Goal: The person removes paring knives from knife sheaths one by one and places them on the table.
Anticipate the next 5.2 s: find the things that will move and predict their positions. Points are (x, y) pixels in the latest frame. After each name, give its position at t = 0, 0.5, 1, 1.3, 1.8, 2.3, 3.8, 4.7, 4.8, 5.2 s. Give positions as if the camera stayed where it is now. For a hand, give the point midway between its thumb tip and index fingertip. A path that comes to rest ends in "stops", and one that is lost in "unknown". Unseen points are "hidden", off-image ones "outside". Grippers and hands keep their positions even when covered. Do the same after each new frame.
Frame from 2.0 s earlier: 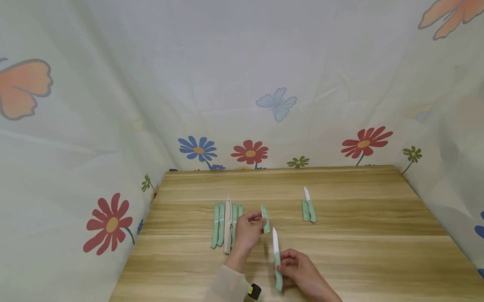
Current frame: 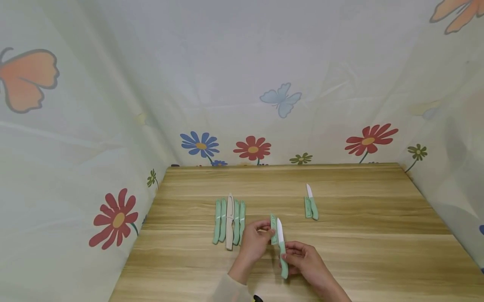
green-handled paring knife: (283, 247) (283, 244) (285, 241) (286, 239) (287, 235) (287, 234) (290, 228) (287, 215) (287, 216) (288, 211)
green knife sheath: (274, 230) (275, 233) (277, 236) (279, 238) (281, 242) (281, 242) (282, 235) (282, 220) (282, 219) (284, 215)
left hand: (278, 224) (279, 228) (281, 231) (282, 232) (285, 237) (285, 237) (285, 231) (285, 222) (286, 221) (287, 216)
right hand: (284, 246) (285, 244) (287, 240) (288, 237) (290, 235) (290, 234) (293, 231) (291, 219) (292, 218) (292, 214)

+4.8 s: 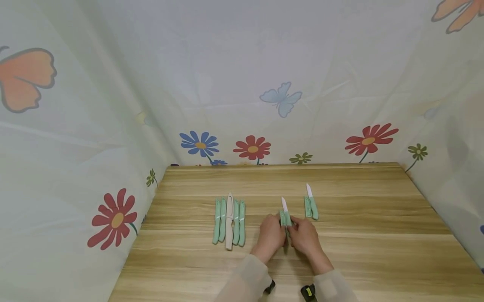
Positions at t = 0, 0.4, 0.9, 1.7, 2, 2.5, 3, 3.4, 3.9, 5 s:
green-handled paring knife: (287, 216) (288, 211) (290, 210) (290, 205) (291, 202) stops
green knife sheath: (282, 219) (284, 215) (284, 215) (285, 210) (286, 208) stops
left hand: (286, 221) (287, 216) (287, 217) (286, 211) (287, 208) (287, 206) (286, 206) (286, 206) (286, 206) (252, 218)
right hand: (292, 218) (292, 214) (296, 216) (295, 210) (297, 208) (297, 206) (299, 207) (302, 208) (302, 209) (264, 222)

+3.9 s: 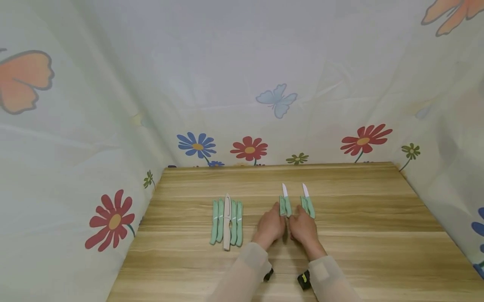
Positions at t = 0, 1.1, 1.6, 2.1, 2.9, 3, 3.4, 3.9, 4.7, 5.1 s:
green-handled paring knife: (240, 223) hidden (242, 224) (246, 227) (253, 229) (253, 230) (259, 230) (266, 232) (274, 234) (274, 236)
green knife sheath: (240, 210) (240, 210) (241, 211) (244, 213) (254, 213) (254, 214) (257, 212) (264, 213) (272, 214) (273, 216)
left hand: (283, 206) (250, 218) (248, 221) (248, 222) (252, 225) (254, 225) (263, 227) (269, 228) (277, 229) (278, 232)
right hand: (299, 208) (262, 221) (255, 226) (259, 226) (261, 229) (261, 229) (264, 229) (270, 233) (277, 235) (278, 235)

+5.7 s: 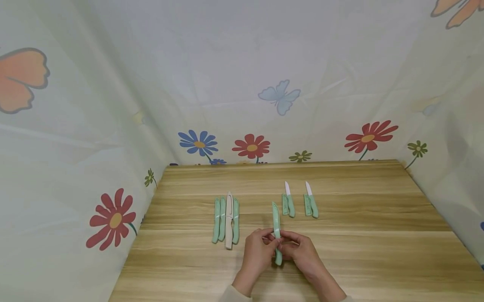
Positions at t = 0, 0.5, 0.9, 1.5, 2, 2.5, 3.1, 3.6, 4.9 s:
green-handled paring knife: (278, 236) (278, 237) (277, 239) (276, 241) (276, 243) (276, 244) (275, 251) (275, 252) (276, 256)
green knife sheath: (276, 216) (277, 216) (275, 218) (274, 220) (274, 221) (274, 223) (271, 221) (271, 220) (262, 217)
left hand: (282, 232) (283, 232) (279, 224) (277, 218) (277, 218) (277, 219) (274, 218) (274, 217) (266, 212)
right hand: (281, 236) (282, 237) (281, 238) (281, 241) (280, 242) (279, 245) (277, 251) (277, 252) (278, 257)

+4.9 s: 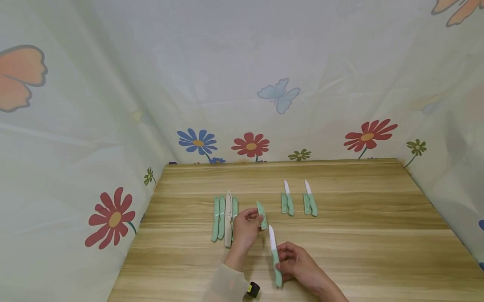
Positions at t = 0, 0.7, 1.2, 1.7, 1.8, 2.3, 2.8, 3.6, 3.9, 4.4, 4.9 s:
green-handled paring knife: (275, 255) (278, 250) (279, 248) (281, 244) (281, 243) (281, 240) (282, 233) (282, 229) (281, 229) (279, 230) (276, 227)
green knife sheath: (262, 216) (268, 222) (270, 225) (271, 229) (271, 230) (272, 232) (275, 235) (276, 238) (276, 238) (274, 238) (271, 234)
left hand: (265, 211) (271, 217) (273, 220) (274, 224) (275, 225) (276, 227) (278, 229) (280, 232) (279, 232) (277, 233) (274, 229)
right hand: (278, 255) (280, 249) (281, 247) (283, 242) (283, 242) (283, 238) (285, 232) (285, 227) (285, 227) (283, 229) (280, 230)

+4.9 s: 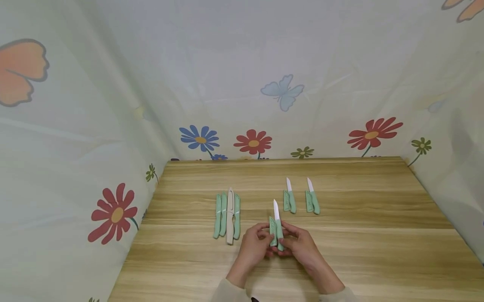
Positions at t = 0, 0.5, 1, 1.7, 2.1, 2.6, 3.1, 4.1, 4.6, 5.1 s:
green-handled paring knife: (278, 225) (275, 219) (270, 212) (267, 206) (266, 204) (265, 203) (265, 199) stops
green knife sheath: (273, 232) (270, 226) (265, 218) (262, 210) (262, 208) (261, 209) (261, 205) (259, 202) stops
left hand: (276, 227) (272, 221) (268, 215) (266, 213) (264, 208) stops
right hand: (281, 228) (279, 223) (275, 215) (272, 207) (271, 206) (273, 208) (272, 206) stops

